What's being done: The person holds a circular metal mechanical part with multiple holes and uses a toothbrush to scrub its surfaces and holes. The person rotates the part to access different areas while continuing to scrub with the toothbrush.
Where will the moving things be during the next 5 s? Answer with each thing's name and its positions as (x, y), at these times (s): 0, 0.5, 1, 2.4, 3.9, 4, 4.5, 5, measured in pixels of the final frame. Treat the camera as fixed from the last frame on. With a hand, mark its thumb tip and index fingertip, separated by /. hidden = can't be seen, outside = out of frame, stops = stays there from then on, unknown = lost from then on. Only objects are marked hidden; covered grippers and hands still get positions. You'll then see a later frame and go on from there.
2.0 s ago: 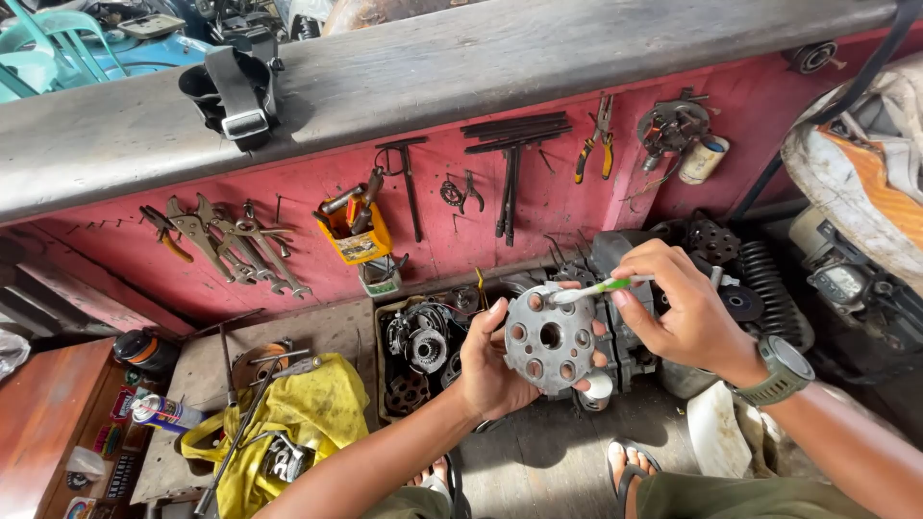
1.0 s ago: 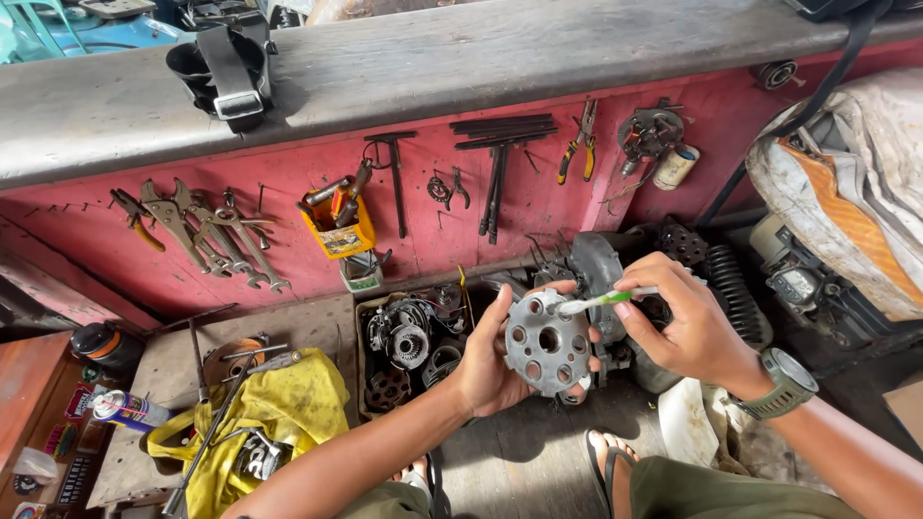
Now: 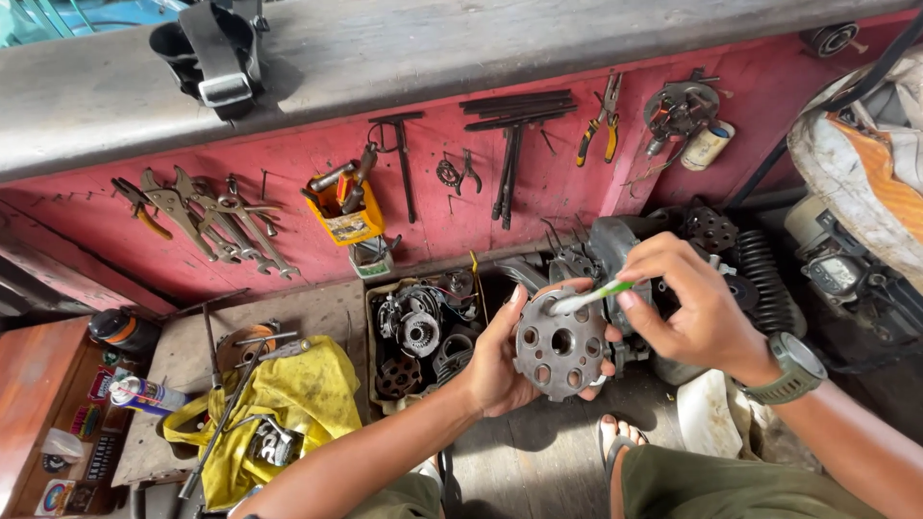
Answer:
round metal plate with holes: (561, 342) (556, 342) (553, 337) (554, 328) (554, 327) (552, 323) (557, 327) (564, 323)
left hand: (521, 288)/(597, 280) (519, 286)/(598, 288) (510, 281)/(595, 285) (516, 282)/(586, 274) (516, 282)/(581, 266) stops

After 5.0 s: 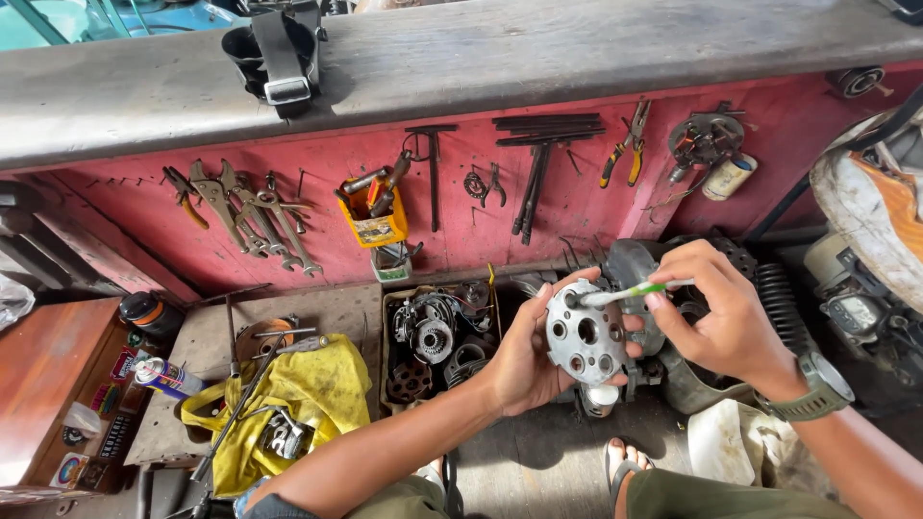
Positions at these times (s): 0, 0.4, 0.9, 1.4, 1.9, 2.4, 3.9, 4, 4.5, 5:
round metal plate with holes: (586, 332) (587, 336) (585, 337) (587, 340) (582, 340) (585, 344) (574, 342) (575, 343) (577, 357) (569, 360)
green and white toothbrush: (637, 291) (624, 309) (627, 308) (628, 308) (626, 309) (627, 316) (620, 318) (629, 302) (606, 337) (590, 351)
left hand: (552, 287)/(603, 276) (555, 288)/(613, 285) (548, 284)/(615, 287) (557, 295)/(616, 294) (552, 293)/(614, 293) (566, 305)/(602, 291) (543, 291)/(608, 296) (544, 295)/(608, 297) (551, 293)/(621, 312) (552, 296)/(610, 311)
right hand: (656, 295)/(659, 285) (637, 314)/(636, 300) (643, 310)/(639, 298) (647, 306)/(642, 295) (646, 308)/(641, 297) (641, 320)/(641, 304) (635, 320)/(636, 306) (644, 303)/(648, 291) (622, 335)/(622, 319) (604, 344)/(598, 335)

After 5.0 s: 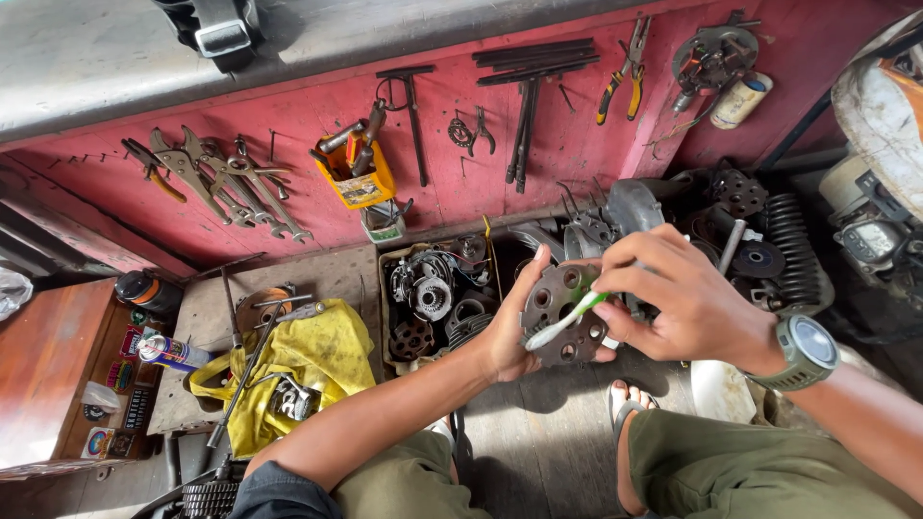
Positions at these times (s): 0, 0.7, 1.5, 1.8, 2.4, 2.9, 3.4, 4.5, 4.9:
round metal plate with holes: (565, 314) (568, 308) (563, 302) (567, 311) (566, 307) (547, 281) (531, 271) (523, 278) (524, 276)
green and white toothbrush: (584, 306) (603, 260) (610, 248) (609, 256) (622, 241) (616, 243) (621, 246) (614, 267) (620, 257)
left hand: (545, 249)/(608, 261) (552, 255)/(620, 279) (557, 256)/(617, 271) (561, 256)/(623, 282) (572, 273)/(619, 275) (526, 254)/(590, 251) (533, 252)/(573, 243) (517, 250)/(564, 240) (515, 252)/(562, 235)
right hand: (599, 298)/(592, 289) (615, 261)/(615, 248) (623, 249)/(619, 235) (622, 254)/(617, 241) (642, 244)/(645, 235) (639, 247)/(626, 225) (645, 246)/(626, 232) (641, 255)/(606, 261) (649, 246)/(609, 254)

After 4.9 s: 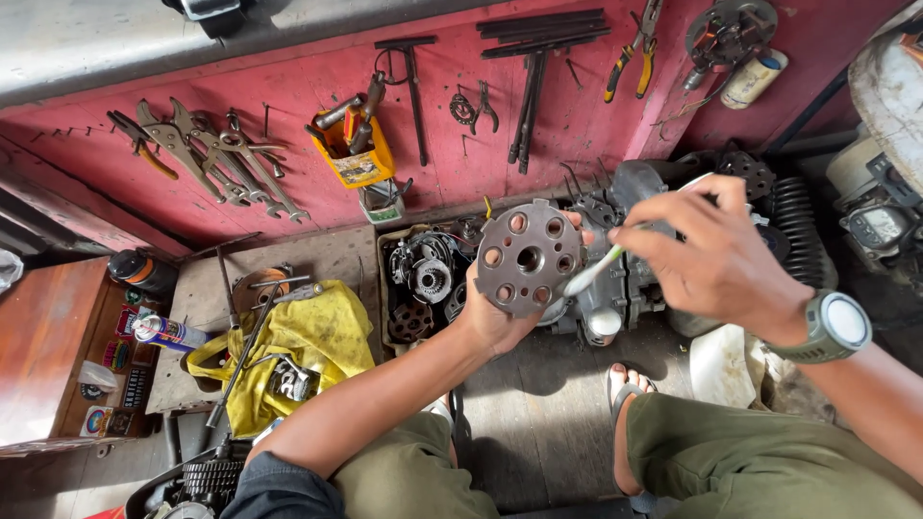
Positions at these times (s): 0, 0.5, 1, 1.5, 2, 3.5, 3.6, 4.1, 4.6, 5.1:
round metal plate with holes: (529, 259) (528, 259) (527, 257) (528, 252) (525, 248) (568, 266) (566, 266) (566, 272) (571, 276) (575, 274)
green and white toothbrush: (629, 241) (612, 265) (620, 252) (606, 269) (602, 274) (618, 240) (613, 256) (625, 242) (630, 235) (635, 235)
left hand: (520, 234)/(570, 217) (520, 235)/(572, 219) (519, 228)/(569, 212) (519, 225)/(561, 203) (503, 213)/(552, 198) (558, 251)/(597, 243) (556, 257)/(597, 247) (545, 249)/(605, 251) (566, 250)/(619, 256) (572, 251)/(627, 260)
right hand: (660, 230)/(618, 237) (637, 256)/(603, 259) (636, 246)/(611, 244) (614, 269)/(595, 260) (612, 279)/(594, 265) (640, 241)/(612, 229) (630, 259)/(605, 246) (632, 249)/(613, 233) (642, 242)/(621, 225) (636, 243)/(626, 222)

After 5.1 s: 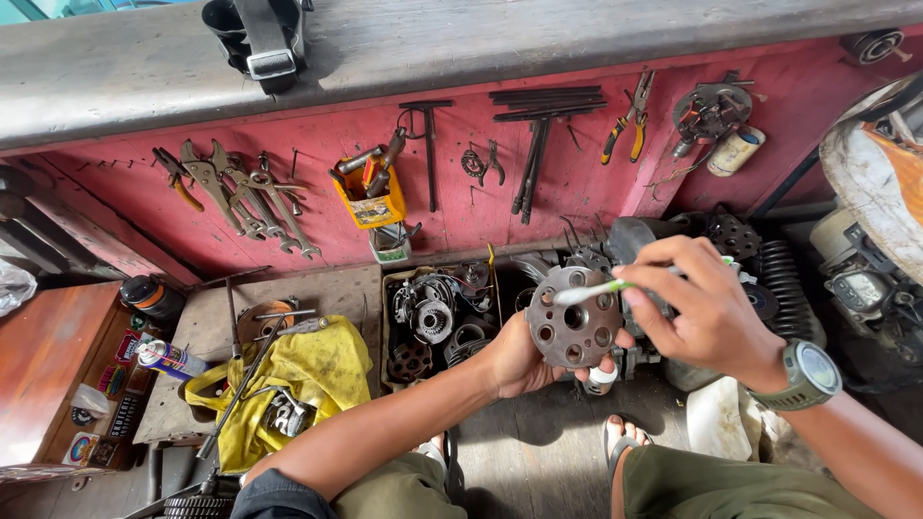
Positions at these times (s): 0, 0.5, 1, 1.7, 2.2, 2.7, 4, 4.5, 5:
round metal plate with holes: (574, 317) (578, 322) (586, 320) (589, 314) (587, 312) (588, 319) (593, 317) stops
green and white toothbrush: (629, 283) (626, 297) (631, 287) (637, 282) (643, 282) (649, 270) (640, 281) (645, 273) (660, 260)
left hand: (572, 295)/(622, 306) (582, 303)/(632, 320) (567, 291)/(633, 304) (583, 306)/(636, 297) (577, 296)/(631, 295) (582, 300)/(637, 297) (560, 297)/(631, 284) (559, 300)/(623, 273) (560, 297)/(631, 276)
right hand: (630, 290)/(621, 271) (627, 307)/(622, 292) (637, 296)/(628, 280) (643, 286)/(623, 275) (646, 289)/(626, 273) (655, 273)/(636, 265) (635, 280)/(619, 274) (644, 273)/(624, 271) (664, 260)/(644, 253)

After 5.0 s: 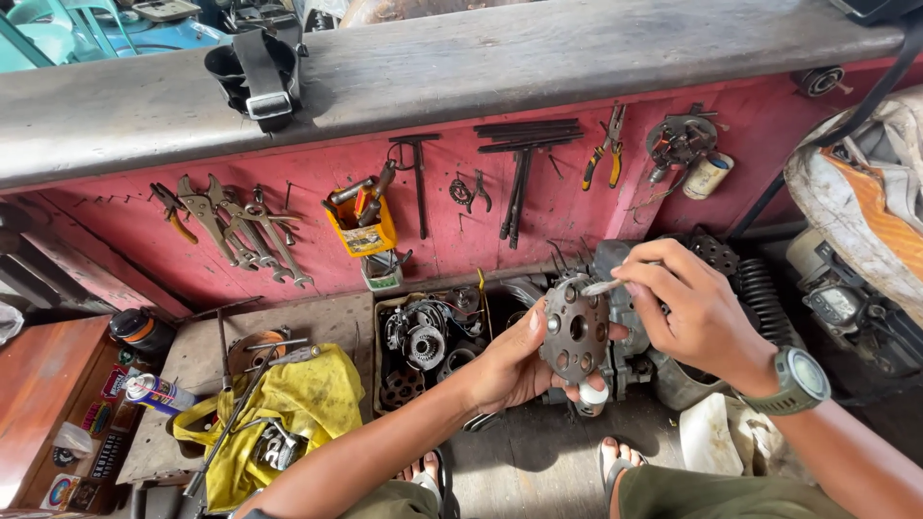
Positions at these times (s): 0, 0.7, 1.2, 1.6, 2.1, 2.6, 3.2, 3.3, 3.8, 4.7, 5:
green and white toothbrush: (635, 280) (630, 290) (624, 284) (617, 291) (639, 280) (637, 279) (624, 286) (630, 279) (634, 279) (625, 285) (624, 286)
left hand: (541, 316)/(609, 296) (562, 327)/(589, 315) (554, 315)/(585, 285) (544, 307)/(606, 313) (547, 323)/(581, 281) (557, 322)/(591, 289) (550, 317)/(587, 287) (554, 319)/(594, 291) (562, 327)/(605, 297) (547, 316)/(617, 321) (540, 299)/(613, 304)
right hand: (638, 280)/(620, 273) (619, 289)/(607, 284) (626, 284)/(610, 285) (615, 294)/(604, 291) (629, 284)/(619, 269) (627, 283)/(621, 269) (622, 291)/(611, 286) (626, 288)/(616, 283) (628, 289)/(614, 279) (621, 298)/(613, 295) (620, 302)/(611, 297)

